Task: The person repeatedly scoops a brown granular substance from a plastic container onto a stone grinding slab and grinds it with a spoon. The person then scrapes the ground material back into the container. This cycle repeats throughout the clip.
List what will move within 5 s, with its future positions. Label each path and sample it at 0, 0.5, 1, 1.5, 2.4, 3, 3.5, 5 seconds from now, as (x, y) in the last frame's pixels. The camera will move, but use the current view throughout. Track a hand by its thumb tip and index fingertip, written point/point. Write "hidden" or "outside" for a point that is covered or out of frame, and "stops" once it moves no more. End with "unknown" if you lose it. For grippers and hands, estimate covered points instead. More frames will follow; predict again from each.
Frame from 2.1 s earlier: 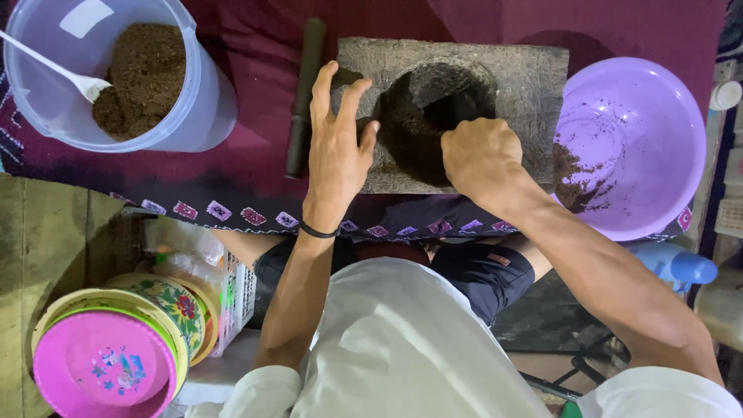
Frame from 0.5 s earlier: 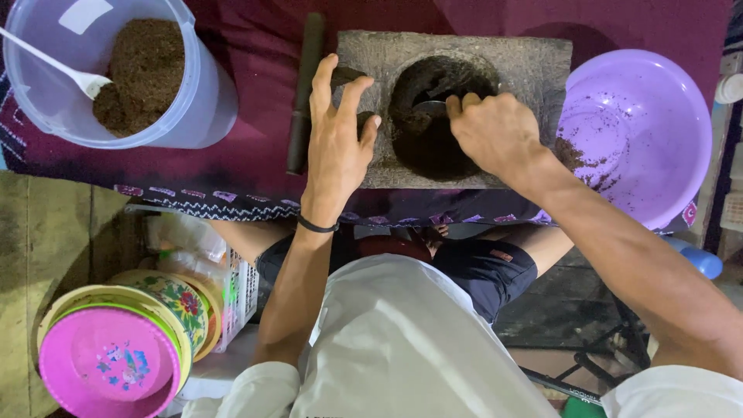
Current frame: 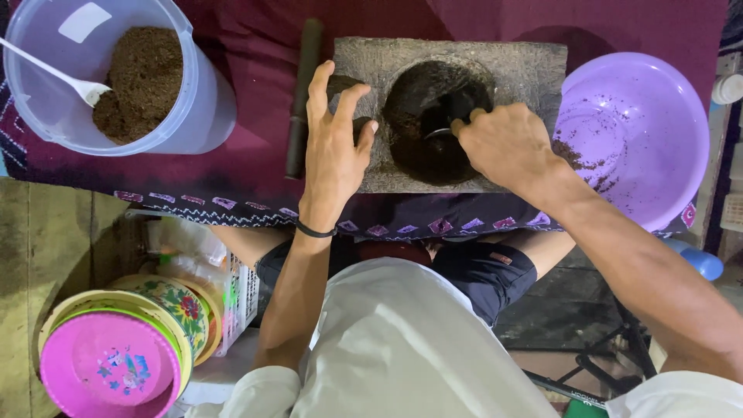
metal spoon: (448, 130) (433, 105) (428, 106) (424, 107) (439, 103) (452, 114) (442, 134) (440, 105)
right hand: (482, 132)/(459, 124) (476, 117)/(447, 96) (456, 113)/(437, 95) (452, 111)/(434, 102) (474, 113)/(462, 99) (497, 129)/(479, 114) (467, 147)/(474, 161) (468, 121)/(468, 127)

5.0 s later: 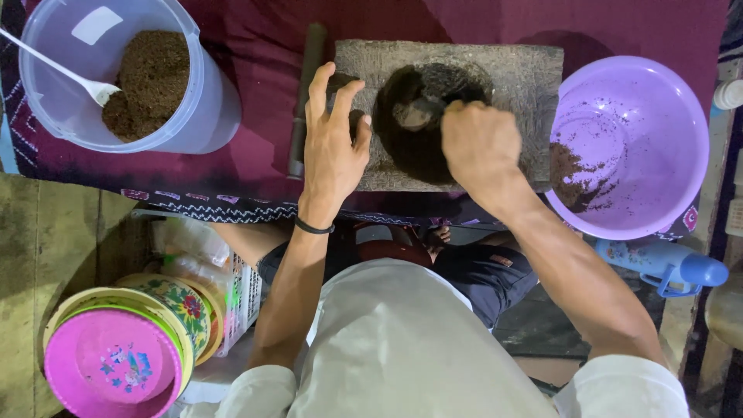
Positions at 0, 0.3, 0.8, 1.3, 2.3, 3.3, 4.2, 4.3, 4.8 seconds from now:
metal spoon: (439, 107) (463, 104) (438, 118) (440, 122) (439, 126) (448, 118) (451, 108) (457, 92) (463, 92)
right hand: (466, 123)/(466, 129) (507, 123)/(486, 119) (462, 131)/(463, 141) (470, 129)/(469, 144) (480, 145)/(471, 153) (484, 128)/(476, 137) (481, 128)/(474, 125) (482, 111)/(476, 98) (486, 108)/(480, 98)

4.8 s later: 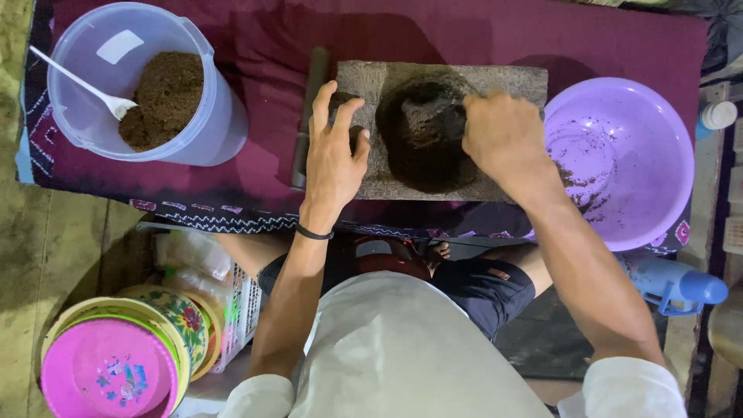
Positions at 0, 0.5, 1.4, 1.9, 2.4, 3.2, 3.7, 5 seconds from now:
metal spoon: (457, 109) (441, 113) (436, 111) (418, 108) (407, 122) (414, 132) (417, 131) (432, 120)
right hand: (479, 123)/(473, 114) (472, 127)/(470, 125) (460, 105)/(448, 112) (444, 110)/(440, 115) (429, 121)/(417, 119) (431, 151)/(426, 150) (443, 146)/(444, 142) (474, 130)/(479, 157)

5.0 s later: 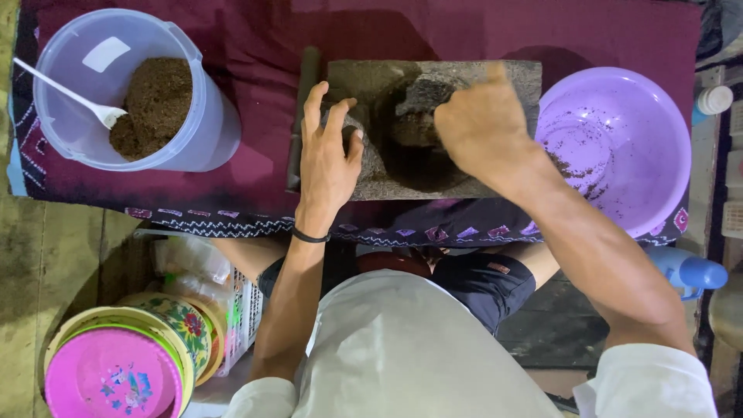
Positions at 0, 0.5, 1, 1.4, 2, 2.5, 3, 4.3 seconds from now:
metal spoon: (427, 117) (411, 131) (419, 115) (416, 111) (426, 139) (435, 113) (435, 117) (433, 163)
right hand: (470, 126)/(476, 153) (444, 140)/(444, 151) (451, 120)/(449, 126) (448, 112)/(443, 118) (448, 139)/(448, 139) (484, 103)/(472, 126) (473, 109)/(464, 121) (448, 162)/(441, 157)

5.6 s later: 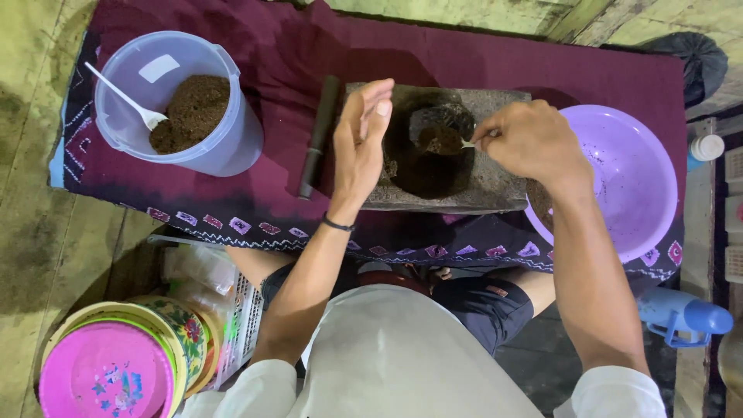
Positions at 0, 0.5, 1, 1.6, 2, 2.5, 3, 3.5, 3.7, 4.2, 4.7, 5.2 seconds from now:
metal spoon: (467, 144) (477, 131) (433, 120) (211, 88) (192, 76) (199, 79) (217, 90) (217, 90) (219, 92) (412, 101) (430, 141) (430, 157)
left hand: (386, 102)/(391, 82) (385, 91)/(426, 80) (358, 94)/(399, 78) (144, 101)/(164, 71) (109, 93)/(102, 78) (107, 94)/(111, 81) (117, 93)/(121, 79) (119, 93)/(124, 81) (120, 92)/(127, 82) (195, 91)/(195, 82) (376, 127)/(379, 92) (375, 125)/(378, 95)
right hand: (488, 145)/(477, 146) (505, 132)/(486, 134) (468, 113)/(440, 120) (231, 74)/(223, 90) (221, 79)/(200, 75) (242, 105)/(209, 73) (256, 119)/(231, 92) (256, 116)/(230, 92) (258, 118)/(232, 98) (426, 124)/(418, 108) (450, 151)/(442, 150) (446, 161)/(443, 163)

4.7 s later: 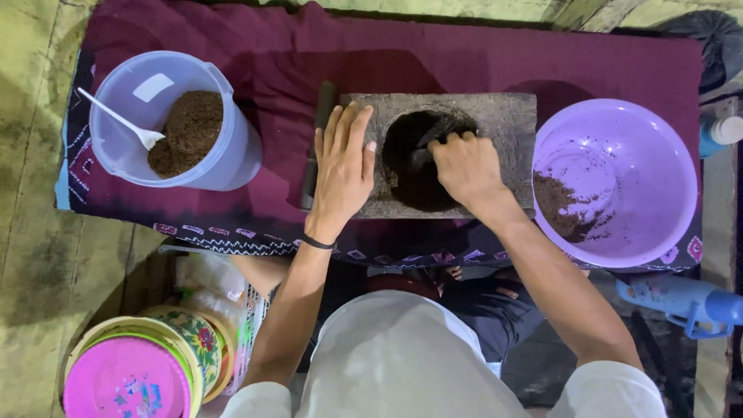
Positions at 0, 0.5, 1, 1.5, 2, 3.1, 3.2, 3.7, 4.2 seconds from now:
metal spoon: (430, 149) (430, 166) (425, 166) (419, 146) (434, 145) (435, 185) (433, 182) (435, 173) (454, 186)
right hand: (451, 158)/(442, 157) (447, 170)/(443, 172) (441, 163)/(432, 169) (435, 144)/(435, 154) (453, 148)/(448, 153) (449, 180)/(445, 179) (446, 187)/(447, 182) (452, 178)/(452, 172) (468, 178)/(463, 179)

